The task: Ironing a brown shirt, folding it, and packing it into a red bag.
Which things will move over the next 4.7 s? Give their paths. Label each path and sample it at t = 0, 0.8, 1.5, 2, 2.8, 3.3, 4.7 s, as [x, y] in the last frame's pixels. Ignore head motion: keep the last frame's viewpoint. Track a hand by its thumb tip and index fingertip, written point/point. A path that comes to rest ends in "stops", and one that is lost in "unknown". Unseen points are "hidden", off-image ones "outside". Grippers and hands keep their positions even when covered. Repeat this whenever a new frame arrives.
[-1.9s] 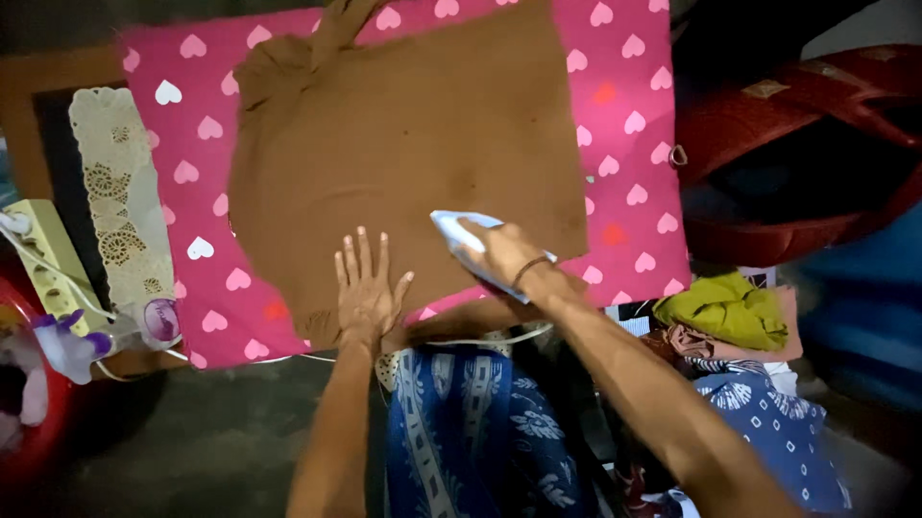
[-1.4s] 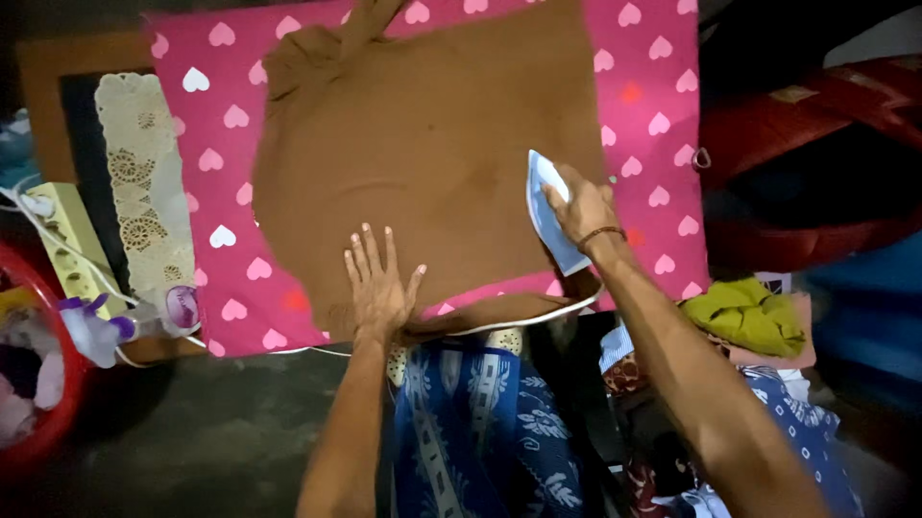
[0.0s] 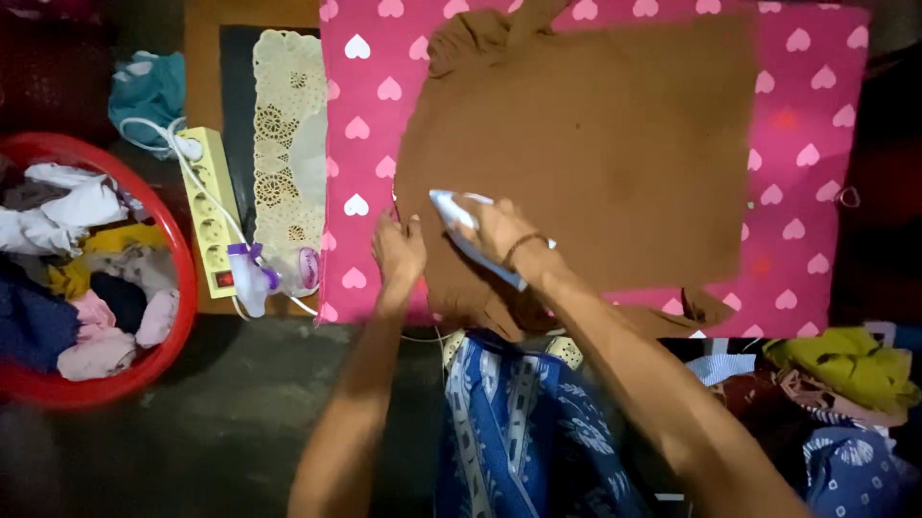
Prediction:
blue and white iron: [475, 235] [504, 250] [481, 271] [484, 266] [580, 267] [654, 264] [695, 249]
left hand: [414, 217]/[390, 207] [421, 250]/[418, 250] [405, 255]/[400, 254] [401, 243]/[395, 237] [482, 265]/[462, 231] [529, 254]/[501, 219] [625, 260]/[610, 213]
right hand: [457, 224]/[456, 196] [485, 257]/[479, 236] [466, 287]/[446, 266] [461, 283]/[445, 261] [561, 290]/[540, 264] [631, 279]/[618, 254] [685, 237]/[691, 209]

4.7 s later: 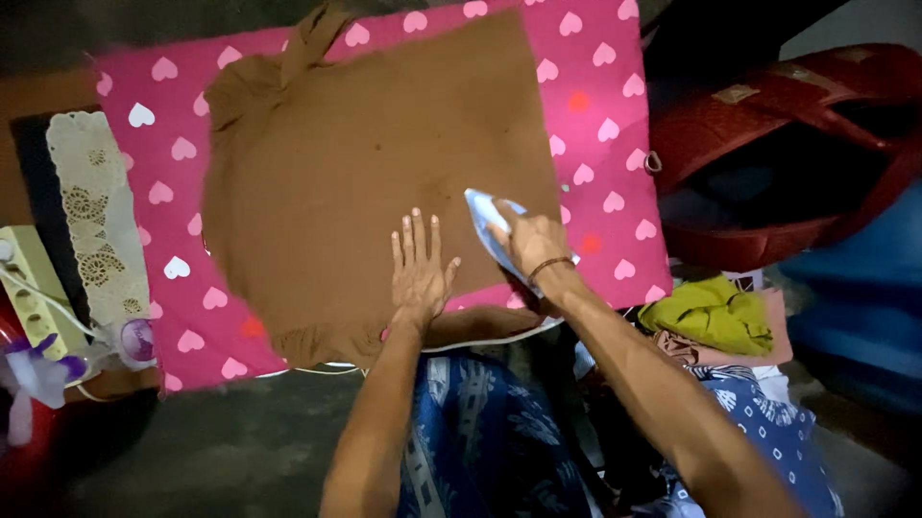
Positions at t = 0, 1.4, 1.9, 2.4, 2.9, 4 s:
blue and white iron: [503, 237] [474, 236] [423, 167] [343, 143] [329, 169] [427, 138]
left hand: [459, 260]/[432, 217] [430, 264]/[402, 223] [345, 219]/[315, 176] [289, 188]/[260, 144] [294, 179]/[261, 138] [392, 150]/[373, 99]
right hand: [488, 229]/[492, 200] [459, 227]/[463, 198] [411, 146]/[421, 116] [321, 118]/[333, 92] [310, 153]/[320, 129] [417, 120]/[426, 98]

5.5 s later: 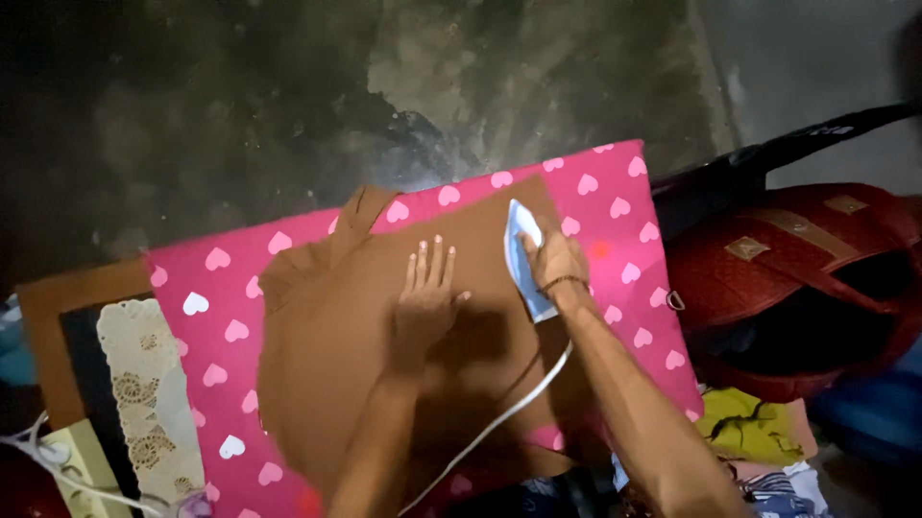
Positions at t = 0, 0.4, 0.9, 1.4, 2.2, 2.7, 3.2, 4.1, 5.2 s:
blue and white iron: [529, 259] [479, 273] [424, 296] [375, 355] [320, 339] [376, 323] [405, 342] [550, 320] [591, 359]
left hand: [472, 293]/[450, 248] [404, 322]/[379, 278] [358, 350]/[328, 311] [326, 368]/[291, 329] [291, 371]/[288, 376] [277, 375]/[255, 367] [351, 375]/[315, 348] [428, 374]/[391, 340] [423, 453]/[362, 420]
right hand: [522, 236]/[534, 218] [470, 250]/[479, 227] [411, 278]/[419, 252] [358, 343]/[364, 312] [302, 338]/[299, 308] [362, 307]/[371, 279] [391, 337]/[394, 308] [539, 303]/[552, 281] [581, 337]/[590, 309]

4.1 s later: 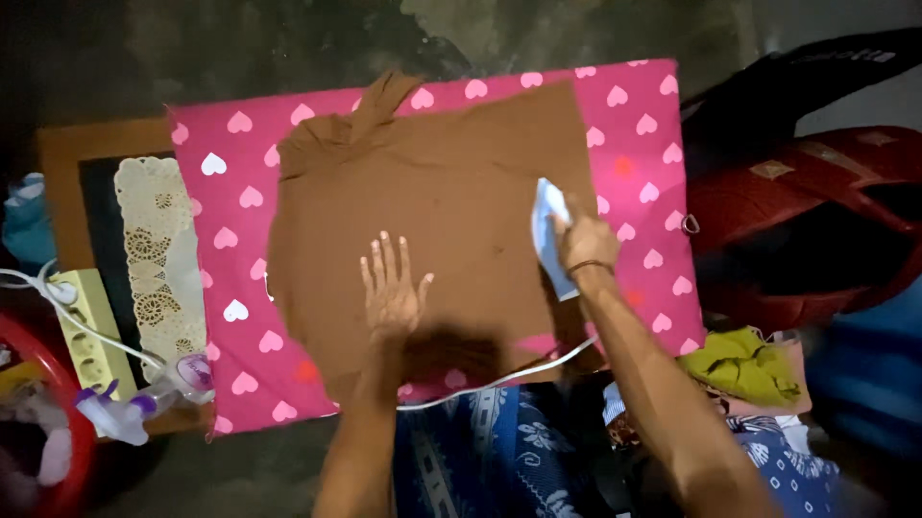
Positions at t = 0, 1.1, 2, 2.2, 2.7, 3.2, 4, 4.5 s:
blue and white iron: [555, 237] [589, 278] [249, 352] [178, 348] [149, 307] [123, 277] [101, 340] [115, 361]
clear spray bottle with purple nozzle: [150, 399] [150, 399] [150, 399] [123, 396] [70, 332] [91, 277] [77, 248] [77, 248]
left hand: [430, 276]/[399, 238] [416, 350]/[362, 310] [267, 373]/[261, 375] [180, 377]/[121, 401] [108, 321]/[69, 315] [115, 278]/[68, 269] [149, 384]/[144, 369] [158, 404]/[153, 389]
right hand: [546, 218]/[562, 201] [583, 254]/[594, 230] [236, 344]/[267, 314] [169, 348]/[205, 314] [150, 322]/[185, 296] [126, 297]/[163, 274] [125, 365]/[136, 340] [139, 388]/[145, 362]

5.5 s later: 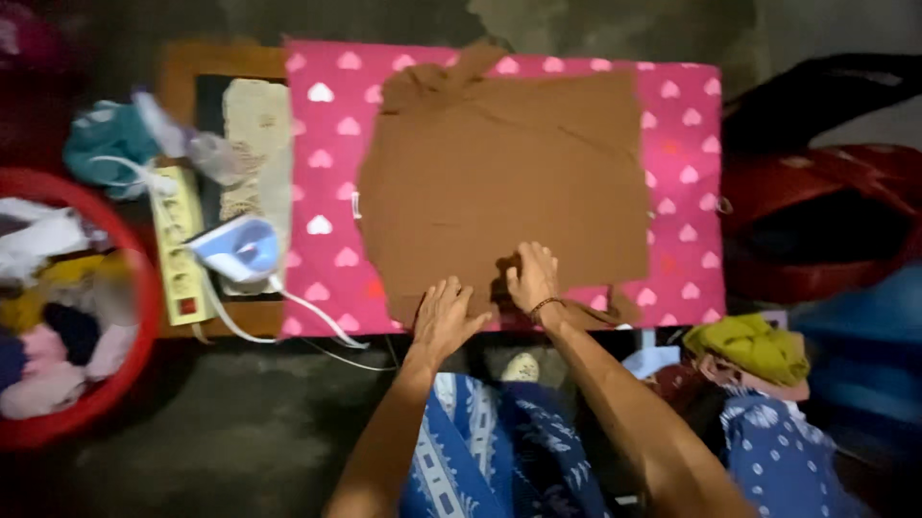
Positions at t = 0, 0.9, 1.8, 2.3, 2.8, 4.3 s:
brown shirt: [501, 187] [509, 184] [511, 159] [509, 155] stops
left hand: [486, 317]/[468, 291] [465, 314]/[463, 294] [455, 190]/[466, 168] [442, 177]/[441, 153] [464, 235]/[427, 193] [444, 240]/[439, 218]
right hand: [510, 266]/[517, 254] [610, 281]/[611, 272] [616, 201]/[623, 193] [587, 183]/[601, 171] [545, 229]/[551, 213] [553, 231]/[568, 217]

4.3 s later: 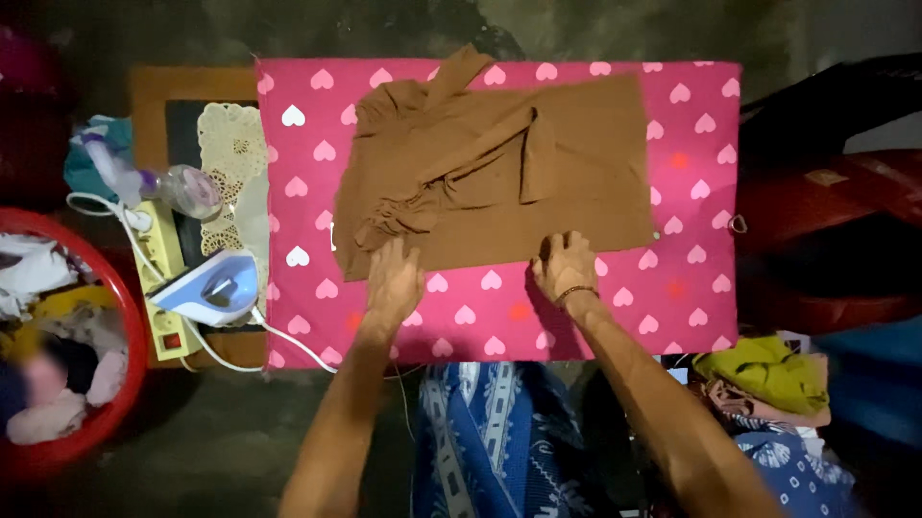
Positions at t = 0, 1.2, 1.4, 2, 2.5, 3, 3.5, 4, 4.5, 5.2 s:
clear spray bottle with purple nozzle: [161, 184] [161, 184] [161, 184] [179, 179] [369, 218] [485, 304] [517, 315] [616, 313] [713, 283] [718, 307]
left hand: [420, 275]/[415, 251] [98, 276]/[93, 255] [118, 232]/[94, 190] [142, 225]/[125, 181] [335, 223]/[334, 195] [430, 289]/[430, 273] [465, 294]/[460, 272] [569, 296]/[570, 265] [662, 299]/[674, 268] [536, 287]/[531, 269]
right hand: [537, 260]/[554, 243] [198, 221]/[197, 192] [169, 207]/[145, 148] [171, 196]/[152, 151] [344, 204]/[352, 165] [469, 304]/[474, 282] [499, 311]/[508, 291] [600, 295]/[617, 290] [690, 286]/[729, 267] [561, 284]/[583, 257]

